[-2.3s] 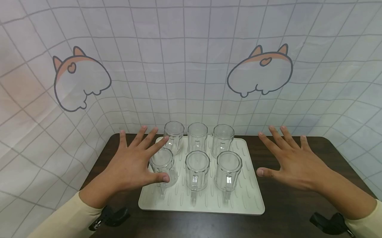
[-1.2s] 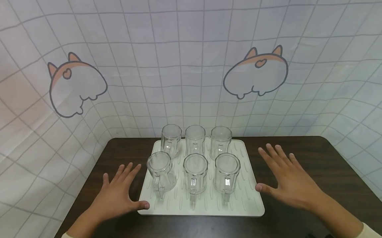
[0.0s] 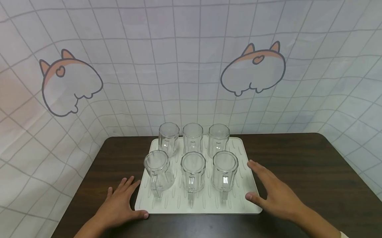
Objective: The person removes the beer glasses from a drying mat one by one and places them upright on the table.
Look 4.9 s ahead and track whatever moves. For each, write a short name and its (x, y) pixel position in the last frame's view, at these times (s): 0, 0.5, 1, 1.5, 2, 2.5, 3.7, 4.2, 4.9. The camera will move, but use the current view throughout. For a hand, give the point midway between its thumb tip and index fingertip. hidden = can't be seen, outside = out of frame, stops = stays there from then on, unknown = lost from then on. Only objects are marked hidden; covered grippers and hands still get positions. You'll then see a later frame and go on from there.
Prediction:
clear glass beer mug: (224, 172) (224, 172) (224, 172) (224, 172) (225, 171) (226, 169) (239, 159) (236, 161) (235, 160)
right hand: (244, 176) (237, 185) (228, 190) (221, 193) (220, 192) (224, 190) (238, 182) (236, 179) (235, 178)

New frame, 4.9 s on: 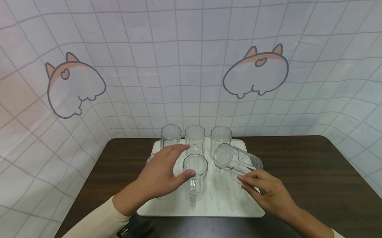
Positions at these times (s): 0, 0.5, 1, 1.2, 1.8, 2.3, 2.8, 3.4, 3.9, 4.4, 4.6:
clear glass beer mug: (238, 162) (237, 161) (236, 162) (236, 162) (233, 162) (233, 161) (236, 156) (239, 152) stops
left hand: (191, 158) (203, 155) (214, 154) (217, 154) (221, 155) (219, 155) (217, 154) (216, 154) (216, 154) (217, 156) (218, 157)
right hand: (238, 180) (238, 181) (237, 182) (236, 182) (235, 182) (237, 179) (248, 171) (252, 167) (249, 171) stops

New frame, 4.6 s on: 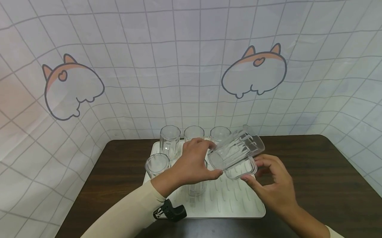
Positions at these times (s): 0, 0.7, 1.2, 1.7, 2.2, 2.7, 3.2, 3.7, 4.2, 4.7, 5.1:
clear glass beer mug: (237, 150) (231, 151) (228, 151) (229, 151) (239, 151) (248, 151) (257, 149) (264, 147) (271, 147) (277, 145) (280, 144)
left hand: (217, 158) (218, 161) (217, 165) (218, 161) (208, 154) (185, 155) (159, 157) (147, 165) (145, 181) (149, 195) (150, 196)
right hand: (247, 169) (235, 172) (230, 176) (234, 176) (244, 174) (254, 173) (262, 170) (268, 167) (275, 166) (280, 164) (285, 162)

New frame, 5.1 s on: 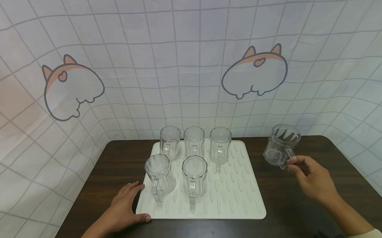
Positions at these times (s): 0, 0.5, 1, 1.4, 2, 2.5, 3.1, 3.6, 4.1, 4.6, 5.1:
clear glass beer mug: (281, 145) (284, 144) (290, 143) (294, 142) (302, 142) (309, 141) (313, 142) (316, 143) stops
right hand: (285, 163) (289, 160) (295, 158) (299, 156) (306, 155) (313, 154) (319, 155) (322, 157) (330, 157) (308, 158) (279, 162)

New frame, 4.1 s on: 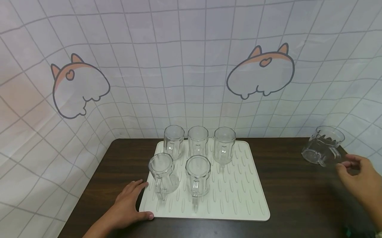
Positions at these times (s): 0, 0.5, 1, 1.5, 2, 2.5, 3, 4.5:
right hand: (337, 159) (314, 160) (284, 163) (262, 170) (244, 176) (229, 180) (217, 186) (194, 197)

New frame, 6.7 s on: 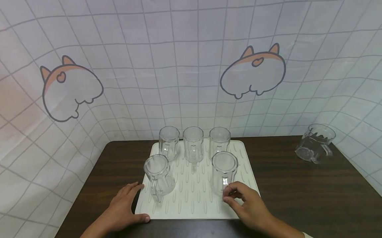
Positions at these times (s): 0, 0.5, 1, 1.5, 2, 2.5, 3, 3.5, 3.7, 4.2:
left hand: (149, 197) (148, 193) (147, 177) (158, 175) (174, 176) (193, 178) (204, 174) (209, 167) (210, 165) (212, 163)
right hand: (222, 194) (227, 193) (229, 192) stops

